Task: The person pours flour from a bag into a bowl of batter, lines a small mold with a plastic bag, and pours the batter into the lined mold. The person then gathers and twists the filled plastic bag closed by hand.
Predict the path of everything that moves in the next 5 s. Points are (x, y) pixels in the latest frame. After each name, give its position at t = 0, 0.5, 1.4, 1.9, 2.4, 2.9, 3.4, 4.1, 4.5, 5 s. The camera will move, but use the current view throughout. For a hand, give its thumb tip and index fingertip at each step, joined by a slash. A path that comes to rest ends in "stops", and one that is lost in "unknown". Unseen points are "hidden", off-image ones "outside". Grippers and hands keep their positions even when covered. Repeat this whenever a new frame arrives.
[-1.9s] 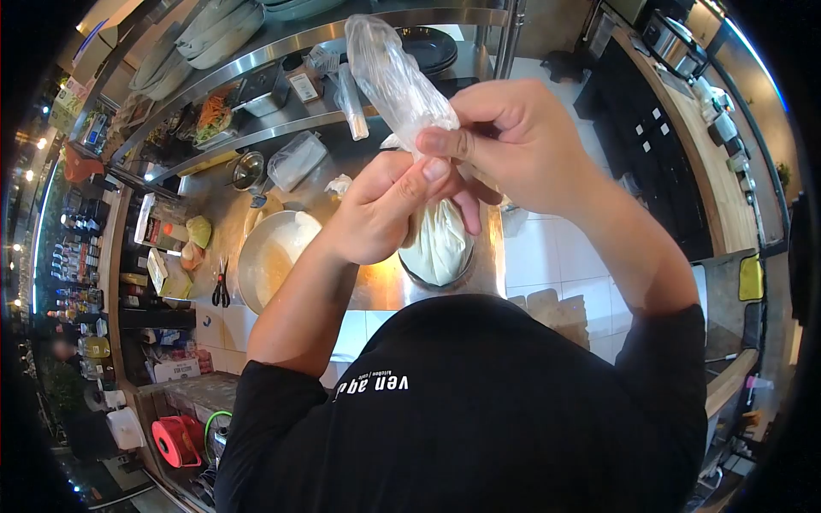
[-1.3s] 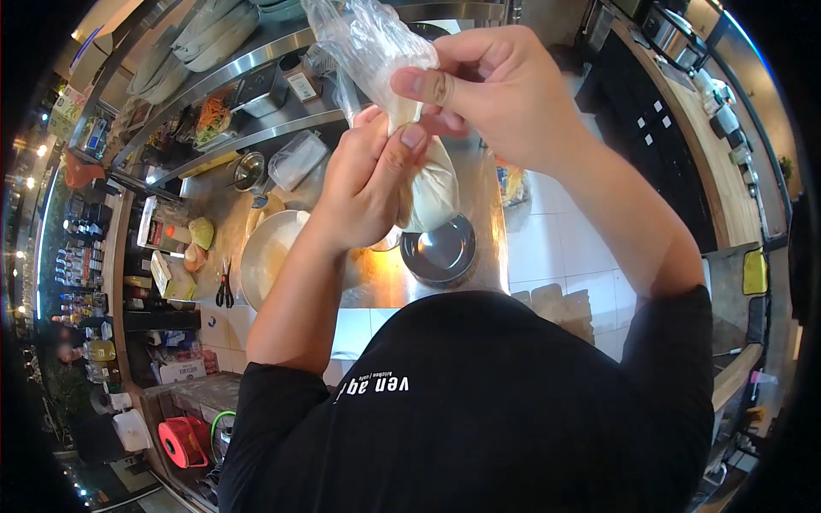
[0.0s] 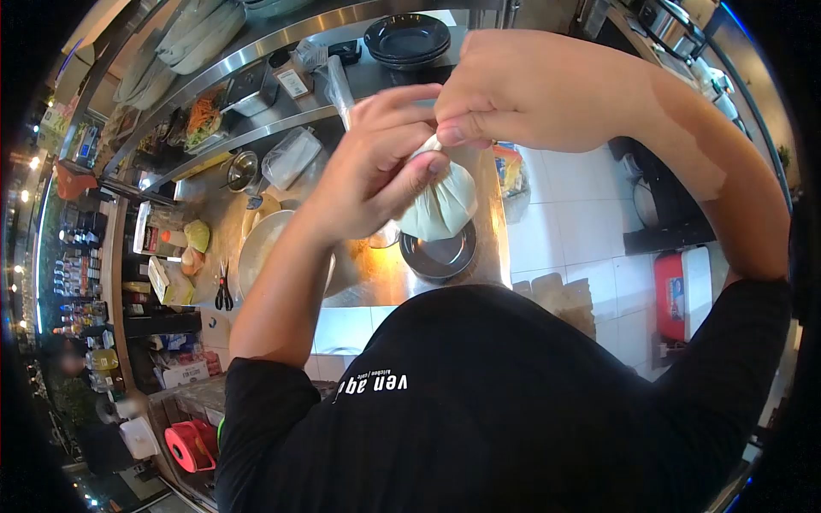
clear plastic bag of batter: (439, 203) (451, 157) (527, 169) (573, 211) (587, 234) (591, 247) (547, 258) (492, 170) (554, 152) (615, 213)
left hand: (446, 166)/(450, 149) (422, 127)/(416, 120) (500, 137)/(495, 137) (556, 164)/(546, 163) (574, 190)/(566, 188) (590, 192)/(588, 189) (545, 220)/(548, 209) (495, 128)/(476, 119) (534, 153)/(529, 143) (607, 180)/(632, 182)
right hand: (454, 129)/(494, 139) (475, 103)/(495, 127) (560, 120)/(558, 148) (603, 146)/(620, 139) (602, 133)/(617, 132) (610, 101)/(612, 86) (611, 175)/(622, 164) (530, 139)/(538, 166) (537, 172)/(543, 175) (587, 175)/(574, 182)

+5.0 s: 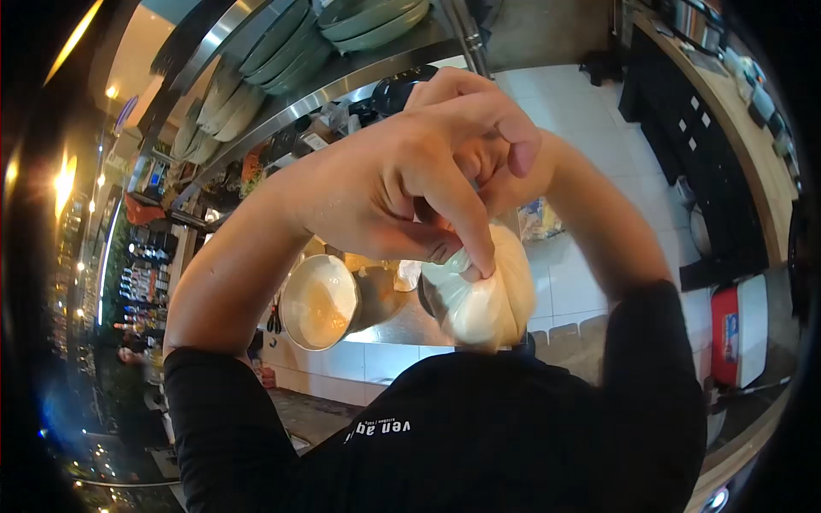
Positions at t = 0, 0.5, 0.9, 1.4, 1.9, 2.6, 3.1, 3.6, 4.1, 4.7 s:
clear plastic bag of batter: (482, 290) (436, 324) (427, 341) (429, 342) (441, 335) (403, 295) (366, 298) (370, 317) (383, 312) (389, 317)
left hand: (451, 259)/(480, 259) (427, 315)/(435, 318) (452, 330)/(454, 324) (421, 334)/(428, 335) (428, 328)/(433, 323) (396, 287)/(397, 280) (358, 289)/(363, 278) (374, 317)/(375, 312) (384, 314)/(382, 311) (388, 316)/(386, 312)
right hand: (461, 249)/(449, 256) (442, 287)/(429, 283) (440, 306)/(430, 304) (431, 326)/(428, 322) (435, 317)/(435, 319) (402, 278)/(405, 278) (364, 281)/(349, 280) (371, 309)/(369, 299) (386, 313)/(388, 307) (389, 314)/(395, 311)

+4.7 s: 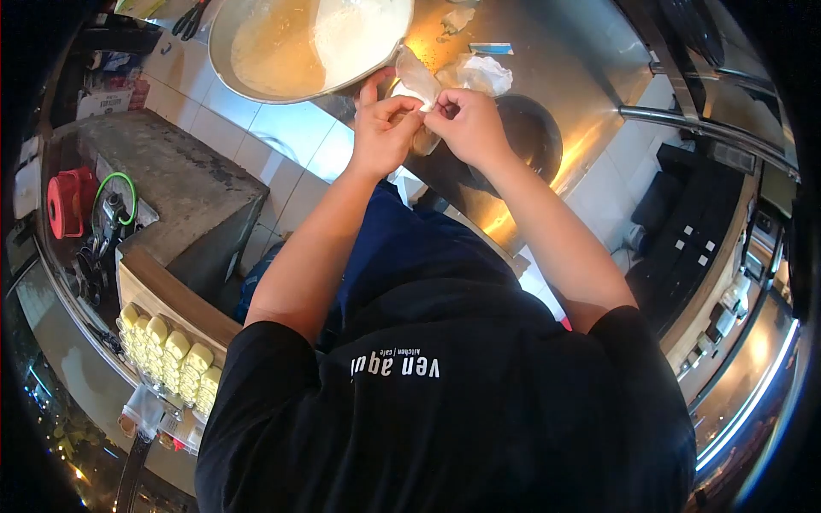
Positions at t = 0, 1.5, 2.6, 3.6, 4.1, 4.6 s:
clear plastic bag of batter: (422, 118) (424, 103) (431, 123) (440, 132) (439, 142) (433, 131)
left hand: (422, 116)/(421, 107) (438, 121)/(437, 112) (430, 118)/(432, 116) (435, 118)/(428, 112) (434, 127)/(429, 119) (431, 125)/(423, 123)
right hand: (429, 117)/(438, 118) (446, 120)/(444, 116) (446, 125)/(448, 116) (444, 121)/(453, 120) (444, 131)/(452, 125) (441, 135)/(447, 126)

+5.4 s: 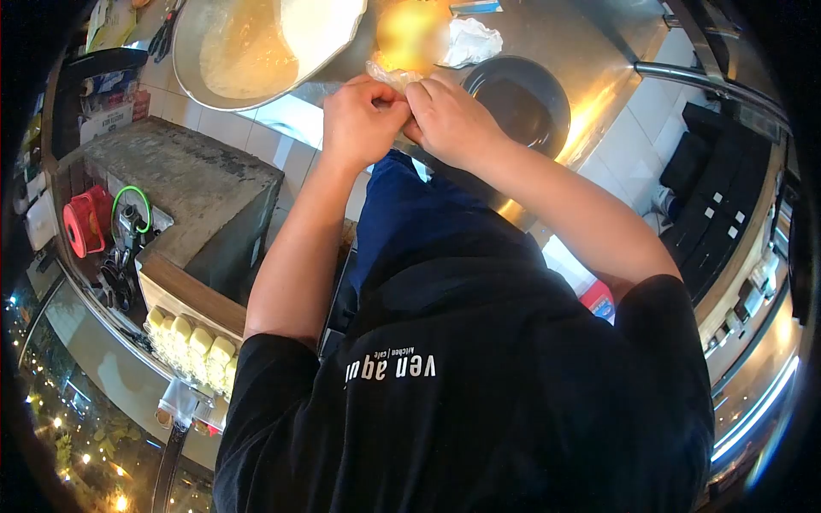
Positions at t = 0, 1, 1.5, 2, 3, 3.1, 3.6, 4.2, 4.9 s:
clear plastic bag of batter: (402, 87) (407, 107) (404, 98) (411, 111) (422, 104) (419, 104) (408, 107) (433, 70) hidden
left hand: (400, 103)/(393, 100) (408, 119)/(401, 115) (407, 110)/(400, 112) (404, 106)/(404, 110) (421, 91)/(407, 76) (417, 82)/(401, 67) (413, 62)/(387, 34) (438, 135)/outside unknown
right hand: (409, 124)/(416, 99) (424, 130)/(421, 111) (420, 133)/(423, 109) (425, 119)/(423, 98) (416, 77)/(417, 75) (416, 78)/(414, 73) (399, 89)/(397, 81) (477, 58)/(452, 18) unknown

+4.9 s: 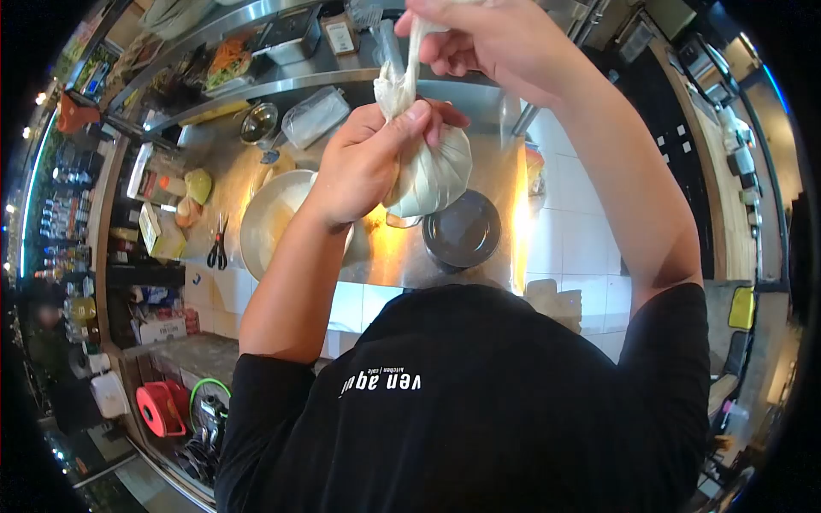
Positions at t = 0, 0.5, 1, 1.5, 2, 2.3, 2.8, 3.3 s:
clear plastic bag of batter: (428, 171) (406, 207) (368, 216) (365, 252) (383, 204) (397, 155) (517, 85) (648, 152)
left hand: (420, 104)/(446, 130) (426, 153)/(454, 167) (397, 136)/(442, 162) (408, 213)/(443, 231) (414, 150)/(433, 161) (399, 100)/(384, 87) (503, 46)/(489, 37) (630, 80)/(634, 69)
right hand: (417, 9)/(406, 39) (396, 108)/(408, 125) (432, 4)/(409, 20) (454, 185)/(471, 179) (431, 121)/(474, 140) (430, 82)/(458, 115) (514, 80)/(525, 78) (625, 75)/(605, 82)

